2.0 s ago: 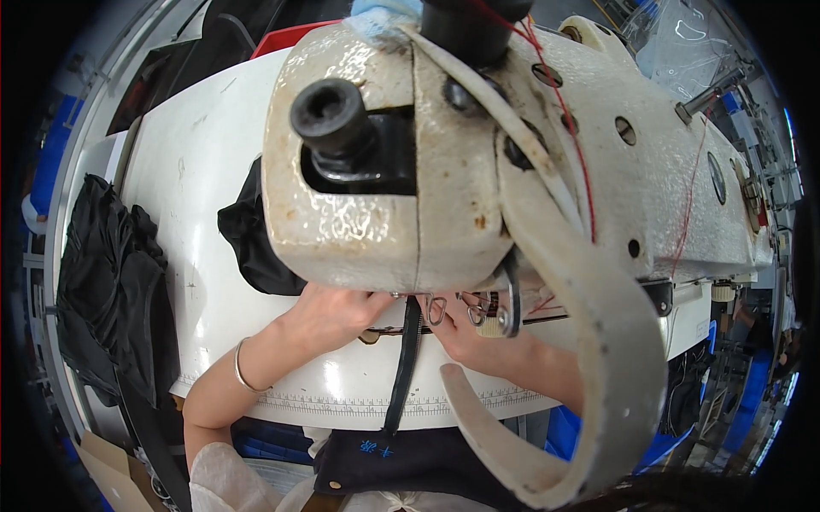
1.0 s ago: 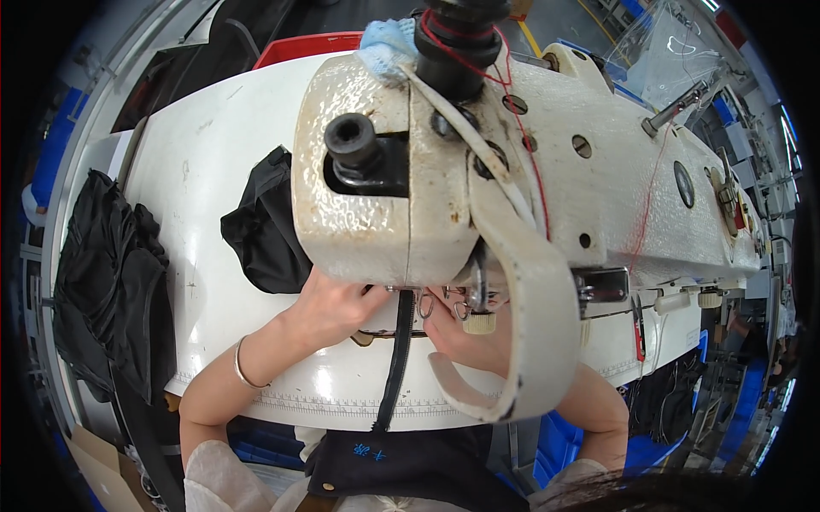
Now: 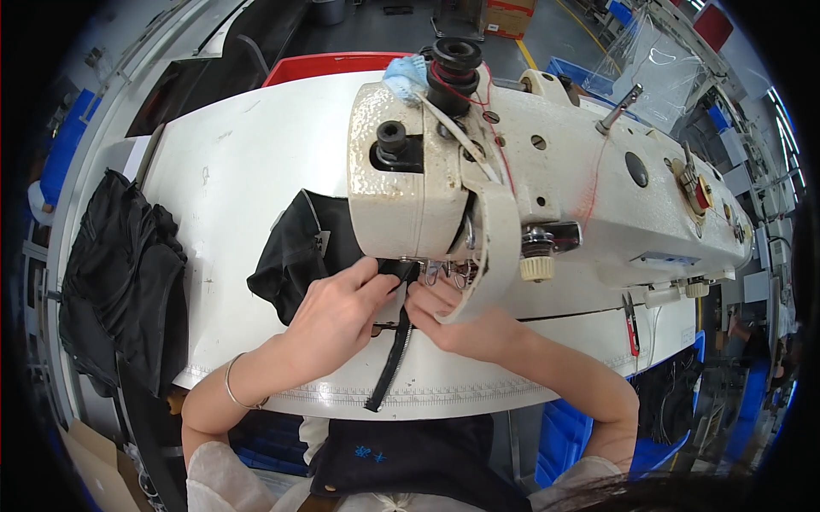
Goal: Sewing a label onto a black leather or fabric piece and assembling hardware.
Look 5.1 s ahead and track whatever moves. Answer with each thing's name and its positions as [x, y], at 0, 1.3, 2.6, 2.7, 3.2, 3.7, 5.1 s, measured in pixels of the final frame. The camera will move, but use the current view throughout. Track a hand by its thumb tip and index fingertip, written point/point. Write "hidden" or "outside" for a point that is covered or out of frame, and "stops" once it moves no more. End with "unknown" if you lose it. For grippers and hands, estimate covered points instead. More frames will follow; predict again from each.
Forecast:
black zippered fabric piece: [307, 253] [280, 263] [328, 272] [353, 282] [349, 320] [348, 326] hidden
narrow black leather strip: [398, 339] [405, 332] [414, 321] [418, 319] [417, 323] [415, 323] hidden
left hand: [370, 305]/[387, 290] [373, 304]/[391, 292] [291, 278]/[299, 264] [340, 358]/[351, 336] [386, 405]/[401, 387] [386, 406]/[404, 386] [376, 333]/[398, 316]
right hand: [433, 315]/[421, 302] [432, 335]/[417, 320] [439, 401]/[430, 386] [440, 404]/[430, 385] [442, 409]/[428, 387] [446, 408]/[432, 386] [447, 338]/[437, 324]

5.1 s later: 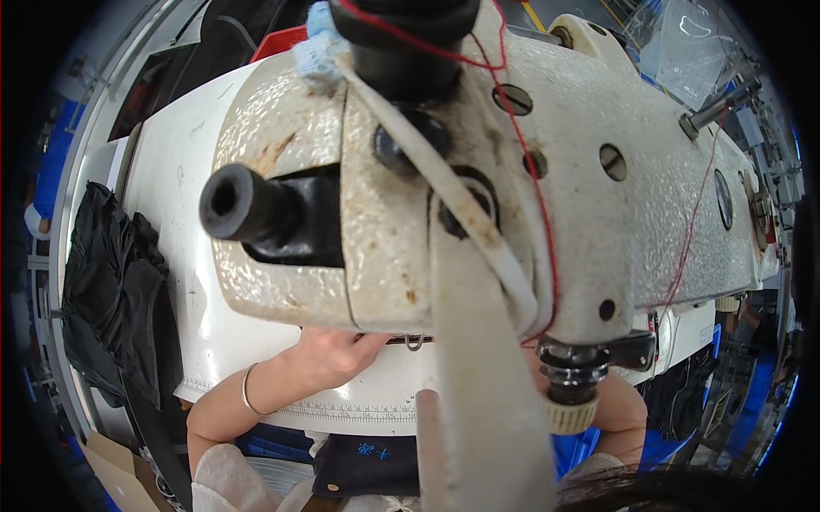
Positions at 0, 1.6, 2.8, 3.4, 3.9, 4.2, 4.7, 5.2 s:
black zippered fabric piece: hidden [305, 188] [372, 455] [664, 430] hidden hidden hidden hidden
left hand: [372, 338]/[396, 322] [385, 286]/[386, 267] [298, 469]/[291, 473] [380, 370]/[389, 355] [485, 444]/[494, 425] [548, 459]/[589, 444] [553, 440]/[596, 433] [554, 440]/[597, 433]
right hand: [452, 341]/[441, 327] [452, 314]/[449, 304] [375, 464]/[365, 429] [636, 435]/[660, 415] [579, 404]/[606, 387] [564, 392]/[592, 378] [586, 403]/[606, 387] [593, 415]/[594, 403]

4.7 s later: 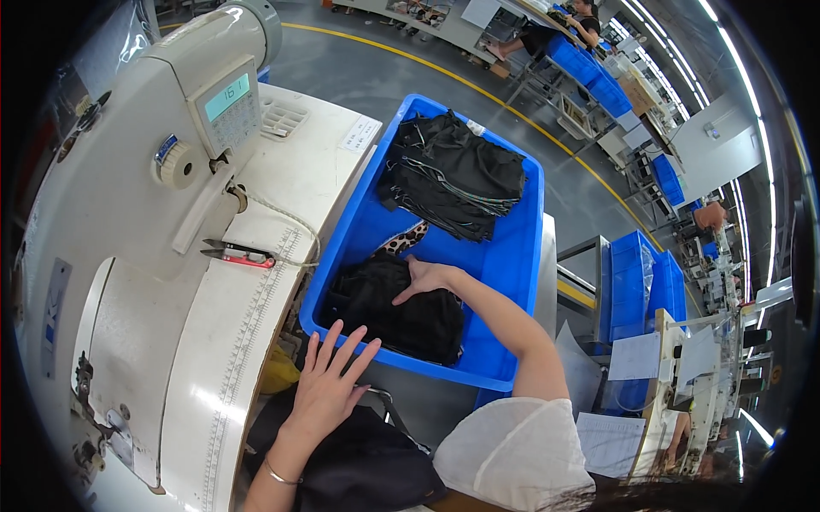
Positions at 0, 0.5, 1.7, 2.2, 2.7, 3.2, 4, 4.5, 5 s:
stack of black fabric pieces: [395, 307] [396, 311] [479, 145] [478, 148] [469, 145] hidden hidden hidden hidden
left hand: [366, 390]/[379, 344] [369, 388]/[381, 342] [374, 386]/[382, 347] [372, 387]/[380, 347] [370, 387]/[378, 347] [370, 390]/[381, 352] outside unknown
right hand: [398, 302]/[410, 262] [402, 309]/[395, 298] [478, 160]/[466, 174] [483, 160]/[466, 176] [456, 166]/[441, 164] unknown

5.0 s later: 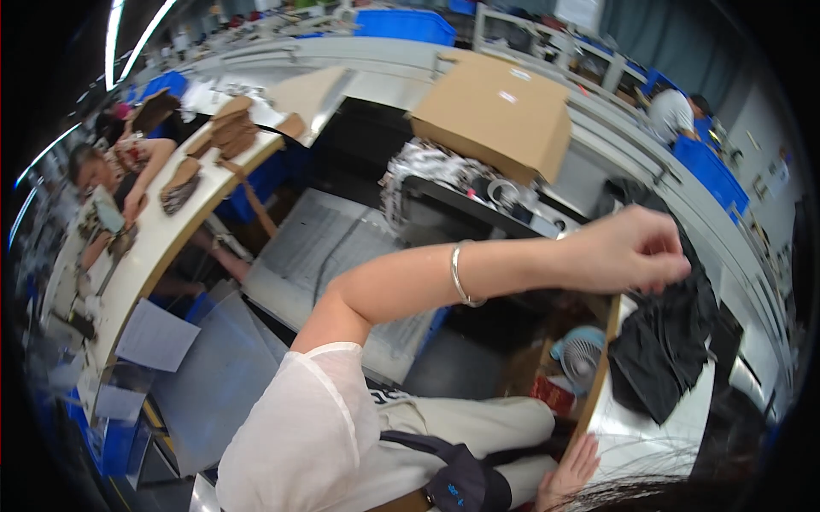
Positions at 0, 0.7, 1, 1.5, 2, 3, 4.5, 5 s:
translucent plastic sheet: [336, 262] [336, 262] [322, 267] [290, 227] [269, 203] [271, 203] [332, 197] [300, 191]
left hand: [678, 267]/[665, 274] [333, 328]/[324, 334] [341, 332]/[320, 341] [320, 331]/[308, 338] [322, 313]/[314, 312] [282, 256]/[272, 248] [304, 260]/[300, 263] [354, 264]/[354, 262]
right hand: [560, 468]/[584, 441] [547, 452]/[556, 429] [538, 465]/[543, 446] [525, 447]/[524, 431] [391, 348]/[394, 318] [323, 296]/[324, 298] [373, 232]/[373, 231] [360, 262]/[363, 250]

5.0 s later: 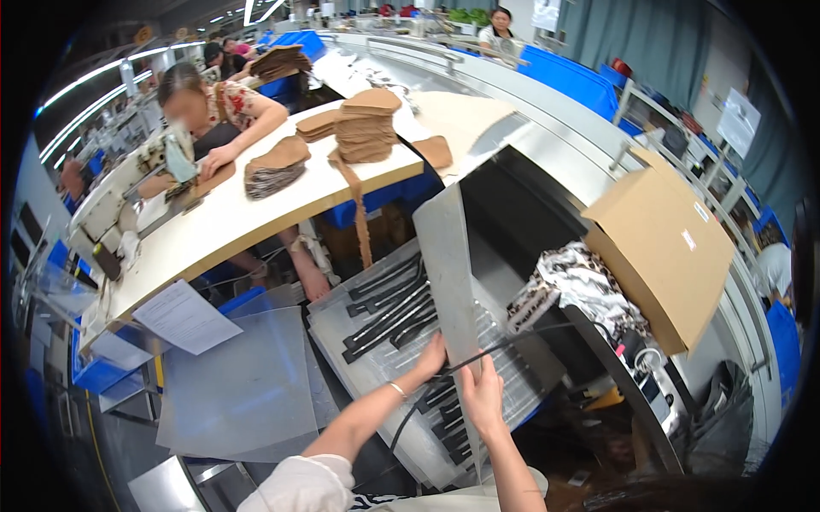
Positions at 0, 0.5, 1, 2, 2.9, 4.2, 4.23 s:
translucent plastic sheet: [451, 294] [455, 293] [446, 322] [433, 341] [435, 366] [428, 386] [430, 382]
bunch of black strips: [433, 378] [427, 342] [426, 373] [446, 387] hidden hidden hidden
left hand: [445, 340]/[444, 335] [431, 338]/[429, 332] [449, 376]/[453, 366] [434, 379]/[434, 375] [469, 404]/[476, 404] [449, 412]/[448, 403] [446, 409]/[446, 400]
right hand: [466, 370]/[474, 355] [521, 402]/[521, 383] [487, 421]/[488, 397] [520, 431]/[518, 411] [488, 463]/[488, 441] [475, 478]/[476, 450] [480, 479]/[482, 451]

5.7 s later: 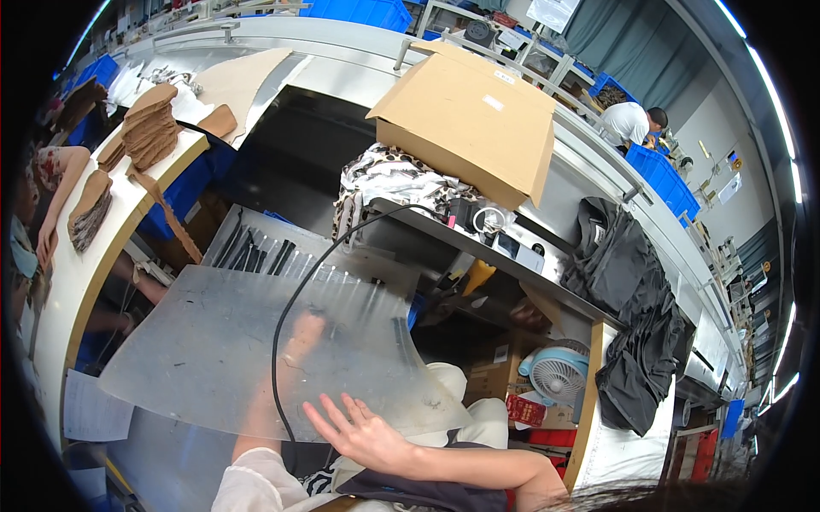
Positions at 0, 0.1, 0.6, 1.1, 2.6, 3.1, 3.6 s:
translucent plastic sheet: [284, 352] [278, 353] [258, 339] [285, 276] [299, 240] [255, 223] [251, 237]
bunch of black strips: hidden hidden hidden [295, 341] [313, 332] [294, 327] [297, 330]
left hand: [322, 328]/[319, 323] [320, 330]/[317, 320] [216, 373]/[243, 345] [298, 327]/[280, 298] [300, 312]/[290, 284] [341, 323]/[343, 313] [363, 352]/[370, 344]
right hand: [342, 432]/[310, 405] [343, 431]/[313, 400] [337, 426]/[307, 399] [356, 349]/[348, 331] [371, 296]/[355, 275] [373, 308]/[354, 290] [348, 317]/[334, 312]

